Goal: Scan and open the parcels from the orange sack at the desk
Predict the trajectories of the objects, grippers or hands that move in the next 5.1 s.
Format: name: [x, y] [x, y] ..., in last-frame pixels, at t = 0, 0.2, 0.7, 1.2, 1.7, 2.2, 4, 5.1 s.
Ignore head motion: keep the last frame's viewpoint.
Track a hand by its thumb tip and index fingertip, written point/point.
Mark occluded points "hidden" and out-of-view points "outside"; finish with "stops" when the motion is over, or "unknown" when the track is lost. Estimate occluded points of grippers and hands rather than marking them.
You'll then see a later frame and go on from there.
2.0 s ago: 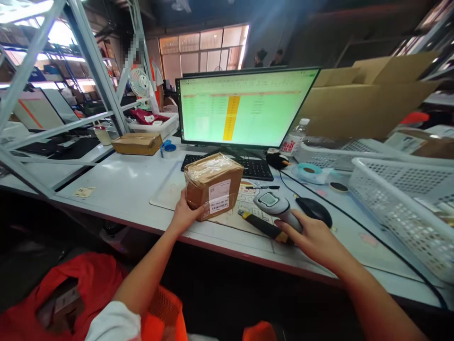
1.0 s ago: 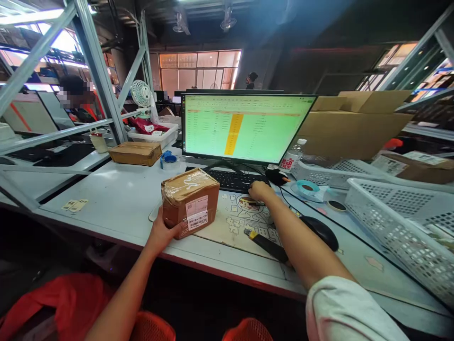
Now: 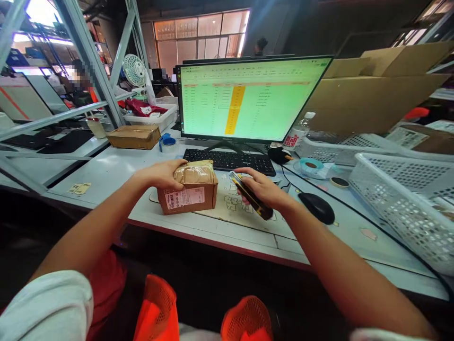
taped brown cardboard parcel: [189, 188] [190, 188] [188, 188] [185, 184] [200, 188] [200, 187] [202, 186] [205, 187]
black and yellow utility knife: [252, 197] [237, 183] [244, 201] [258, 201] [254, 193] [252, 216] [206, 162] [246, 218]
left hand: [180, 188]/[187, 163] [180, 190]/[186, 163] [181, 188]/[187, 163] [185, 166]/[185, 149] [192, 169]/[186, 165] [192, 168]/[188, 163] [201, 183]/[202, 180] [200, 186]/[201, 186]
right hand: [241, 177]/[232, 174] [218, 166]/[212, 165] [222, 180]/[213, 177] [234, 189]/[235, 183] [232, 181]/[230, 172] [231, 198]/[226, 186] [215, 167]/[211, 166] [235, 183]/[233, 174]

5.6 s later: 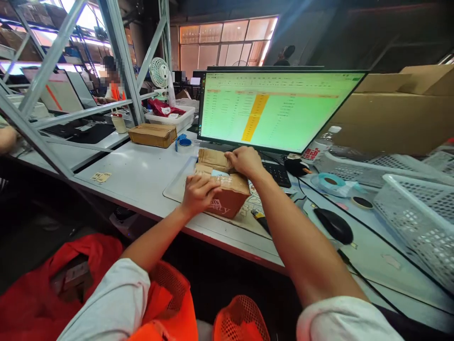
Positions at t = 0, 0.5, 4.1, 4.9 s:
taped brown cardboard parcel: [223, 185] [218, 194] hidden hidden
grey barcode scanner: [312, 216] [312, 216] [312, 216] [280, 224]
black computer mouse: [333, 224] [333, 224] [342, 230] [342, 227]
left hand: [220, 188]/[219, 187] [216, 187]/[218, 177] [226, 196]/[222, 184] [210, 196]/[204, 184]
right hand: [225, 156]/[230, 164] [221, 162]/[226, 168] [334, 238]/[343, 218] [283, 236]/[280, 230]

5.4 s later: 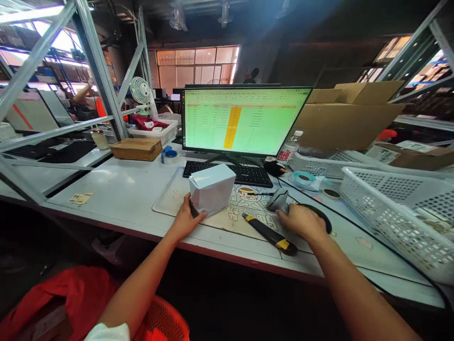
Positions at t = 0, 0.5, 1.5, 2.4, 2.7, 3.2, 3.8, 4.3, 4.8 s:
grey barcode scanner: [280, 203] [294, 214] stops
black computer mouse: [321, 218] [321, 218] [321, 218] [319, 209] [315, 213] [316, 213] [318, 214] stops
left hand: [204, 214]/[193, 194] [204, 214]/[194, 198] [198, 209]/[196, 206] unknown
right hand: [277, 209]/[289, 212] [235, 182]/[239, 179] unknown

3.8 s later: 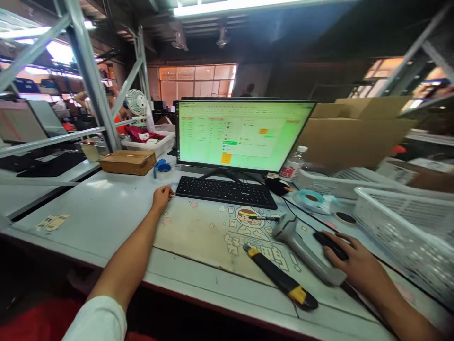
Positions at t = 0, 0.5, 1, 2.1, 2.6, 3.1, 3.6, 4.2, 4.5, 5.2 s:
left hand: [172, 183]/[172, 193] [172, 184]/[172, 193] [174, 184]/[173, 193] [175, 185]/[173, 193] [175, 185]/[173, 193] [175, 185]/[173, 193] [175, 185]/[173, 193] [175, 185]/[173, 194] [180, 189]/[179, 192] [203, 200]/[198, 189]
right hand: [325, 246]/[320, 232] [327, 245]/[325, 232] [332, 246]/[331, 234] [329, 247]/[323, 236] [329, 247]/[323, 236] [330, 247]/[324, 236] [329, 248]/[324, 237] [331, 247]/[325, 235] stops

